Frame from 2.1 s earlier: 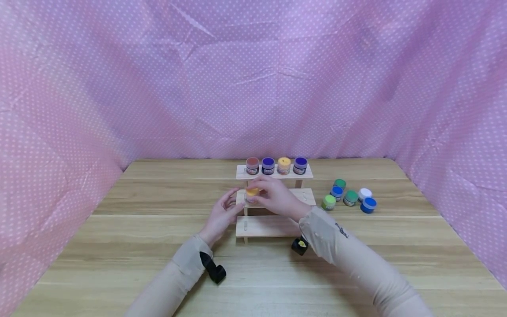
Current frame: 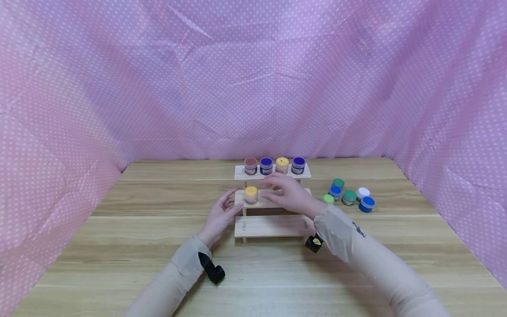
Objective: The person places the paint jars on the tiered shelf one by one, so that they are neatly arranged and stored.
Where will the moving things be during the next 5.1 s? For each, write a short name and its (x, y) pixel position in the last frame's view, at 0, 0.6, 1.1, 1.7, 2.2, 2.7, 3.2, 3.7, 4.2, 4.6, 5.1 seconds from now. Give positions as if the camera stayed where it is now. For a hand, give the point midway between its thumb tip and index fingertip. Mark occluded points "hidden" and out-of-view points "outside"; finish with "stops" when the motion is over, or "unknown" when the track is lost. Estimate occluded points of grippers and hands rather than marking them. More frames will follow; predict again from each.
right hand: (258, 192) (272, 203) (285, 203) (304, 202) (330, 201) (346, 202) (357, 201) (365, 198) (368, 198) (367, 200) (366, 204)

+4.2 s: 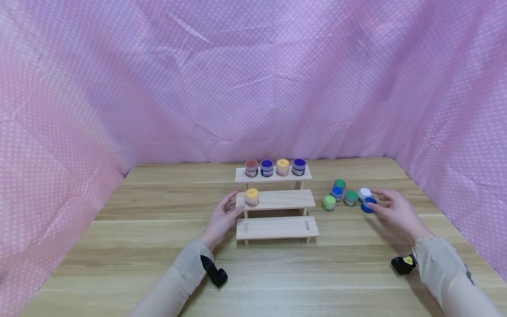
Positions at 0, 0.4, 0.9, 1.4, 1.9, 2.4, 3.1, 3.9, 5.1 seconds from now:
blue paint jar: (368, 204) (368, 205) (369, 205) (368, 205) (368, 206) (367, 211) (362, 210) (353, 205) (330, 199)
right hand: (370, 198) (369, 201) (368, 204) (366, 205) (367, 207) (365, 210) (360, 206) (353, 203) (329, 196)

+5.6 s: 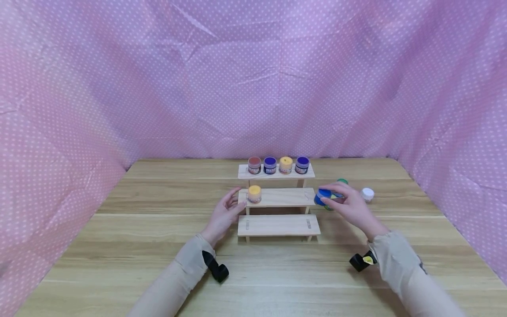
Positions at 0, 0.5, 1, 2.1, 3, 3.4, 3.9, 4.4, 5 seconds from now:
blue paint jar: (322, 196) (311, 196) (299, 196) (275, 193) (271, 193) stops
right hand: (320, 194) (309, 194) (296, 194) (271, 190) (266, 192) (266, 192) (266, 192) (265, 190) (280, 186)

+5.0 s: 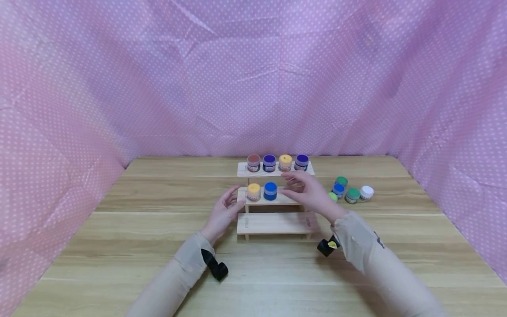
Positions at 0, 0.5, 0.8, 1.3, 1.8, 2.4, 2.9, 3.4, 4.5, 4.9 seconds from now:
right hand: (280, 184) (296, 185) (301, 186) (314, 189) (325, 193) (345, 190) (362, 183) (365, 187) (362, 192) (363, 195)

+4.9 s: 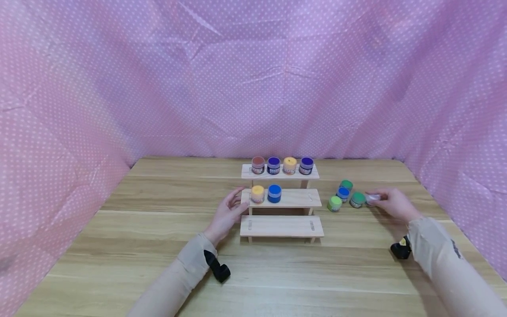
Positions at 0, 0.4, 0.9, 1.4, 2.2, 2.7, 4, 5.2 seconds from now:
white paint jar: (372, 199) (372, 202) (373, 204) (373, 208) (368, 195) (358, 187) (299, 187) (292, 192)
right hand: (369, 200) (370, 202) (370, 205) (370, 208) (367, 193) (356, 184) (295, 188) (288, 191)

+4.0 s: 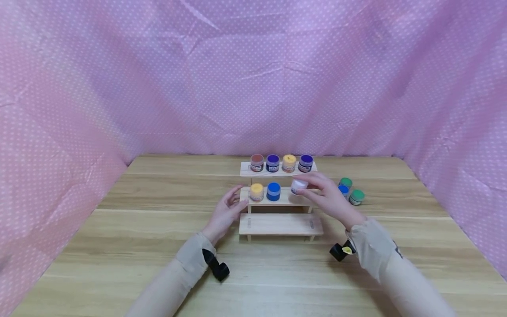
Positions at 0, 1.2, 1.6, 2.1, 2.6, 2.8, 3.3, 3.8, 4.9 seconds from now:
right hand: (295, 186) (287, 190) (287, 189) (286, 191) (287, 192) (287, 192) (288, 190) (293, 187) (316, 193)

